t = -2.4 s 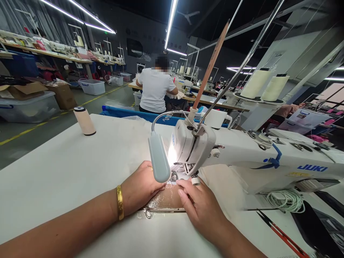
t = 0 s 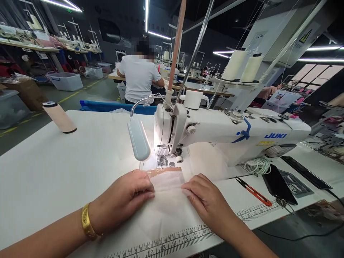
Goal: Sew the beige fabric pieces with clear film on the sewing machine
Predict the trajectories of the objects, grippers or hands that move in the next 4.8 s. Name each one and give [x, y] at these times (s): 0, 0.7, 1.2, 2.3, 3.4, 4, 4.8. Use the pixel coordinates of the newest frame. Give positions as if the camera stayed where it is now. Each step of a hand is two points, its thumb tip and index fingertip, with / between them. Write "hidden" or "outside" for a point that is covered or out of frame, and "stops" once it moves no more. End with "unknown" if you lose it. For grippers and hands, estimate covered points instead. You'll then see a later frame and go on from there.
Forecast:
sheer beige fabric: [167, 201] [165, 198] [166, 199] [152, 201] [150, 199] [151, 195] [152, 195]
left hand: [152, 191]/[149, 201] [147, 188]/[152, 185] [155, 189]/[145, 203] [142, 189]/[138, 196] [155, 179]/[141, 188] [157, 177]/[151, 181] [156, 173]/[150, 184]
right hand: [187, 188]/[181, 194] [180, 175]/[185, 186] [180, 177]/[180, 184] [164, 185]/[159, 184] [153, 190]/[158, 194] [157, 182]/[160, 184] [157, 180]/[163, 184]

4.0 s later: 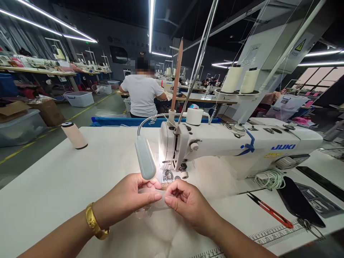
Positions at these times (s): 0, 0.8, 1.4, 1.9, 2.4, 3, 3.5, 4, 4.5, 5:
sheer beige fabric: [159, 214] [160, 213] [161, 212] [159, 212] [160, 212] [151, 227] [159, 209] [161, 206] stops
left hand: [164, 193]/[158, 198] [163, 189]/[157, 201] [161, 187]/[153, 198] [160, 185]/[152, 196] [162, 187]/[153, 197] [151, 204]/[143, 213] [164, 183]/[156, 180] [158, 168]/[152, 172] [161, 189]/[161, 181] [161, 189]/[162, 179]
right hand: [164, 199]/[168, 201] [165, 197]/[170, 201] [167, 194]/[171, 201] [166, 201]/[168, 199] [167, 193]/[171, 198] [163, 218]/[170, 228] [173, 198]/[180, 203] [176, 194]/[170, 201] [173, 197]/[166, 200] [172, 199]/[164, 199]

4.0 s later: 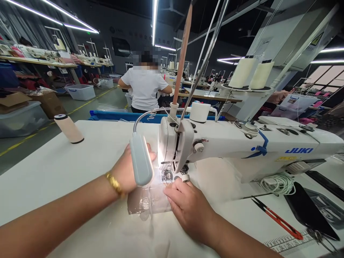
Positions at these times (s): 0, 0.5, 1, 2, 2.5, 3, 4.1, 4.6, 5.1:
left hand: [157, 167]/[150, 171] [159, 189]/[160, 180] [159, 189]/[161, 179] unknown
right hand: [175, 196]/[168, 203] [172, 199]/[164, 202] [171, 201]/[162, 200] [170, 200]/[164, 201] [170, 199]/[162, 195] [173, 200]/[165, 202] [171, 198]/[163, 197] [172, 197]/[163, 197] [171, 196]/[163, 194]

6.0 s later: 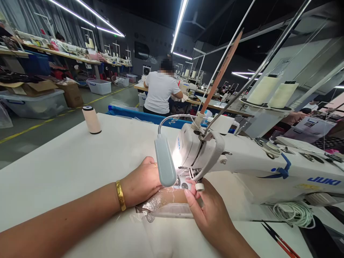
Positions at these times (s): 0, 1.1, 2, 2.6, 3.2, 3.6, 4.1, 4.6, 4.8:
sheer beige fabric: [172, 214] [165, 202] [167, 228] [158, 227] [165, 224] [165, 217] [167, 216] stops
right hand: [191, 189]/[186, 187] [188, 195]/[184, 188] [194, 237]/[183, 231] outside/[162, 256] [171, 214]/[171, 216] [170, 205]/[173, 204] [171, 201]/[174, 204] [175, 195]/[177, 201] [177, 196]/[178, 203]

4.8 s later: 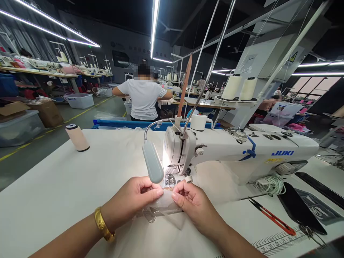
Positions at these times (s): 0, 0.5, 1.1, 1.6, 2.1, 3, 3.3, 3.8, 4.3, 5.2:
sheer beige fabric: [166, 211] [162, 233] [166, 212] [166, 211] [161, 207] [164, 209] [164, 208] [164, 208] [163, 209] [162, 210]
left hand: [167, 194]/[158, 201] [162, 205]/[146, 225] [166, 191]/[158, 190] [160, 180]/[155, 192] unknown
right hand: [171, 193]/[174, 200] [171, 219]/[178, 233] [178, 201]/[179, 206] [181, 204]/[170, 207] [180, 204]/[173, 211] [180, 204]/[169, 205] [179, 203]/[168, 203] [178, 203]/[167, 202] [177, 206]/[168, 208] [177, 209]/[168, 211]

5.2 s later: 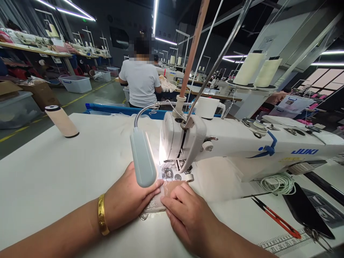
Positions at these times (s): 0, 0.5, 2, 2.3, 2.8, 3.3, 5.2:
sheer beige fabric: [156, 206] [155, 207] [160, 208] [161, 208] [162, 207] [163, 207] [158, 204]
right hand: [173, 206]/[162, 207] [174, 206]/[161, 208] [168, 197]/[171, 201] [167, 204]/[167, 194] [170, 196]/[173, 197] [170, 193]/[174, 198] [179, 202]/[169, 207]

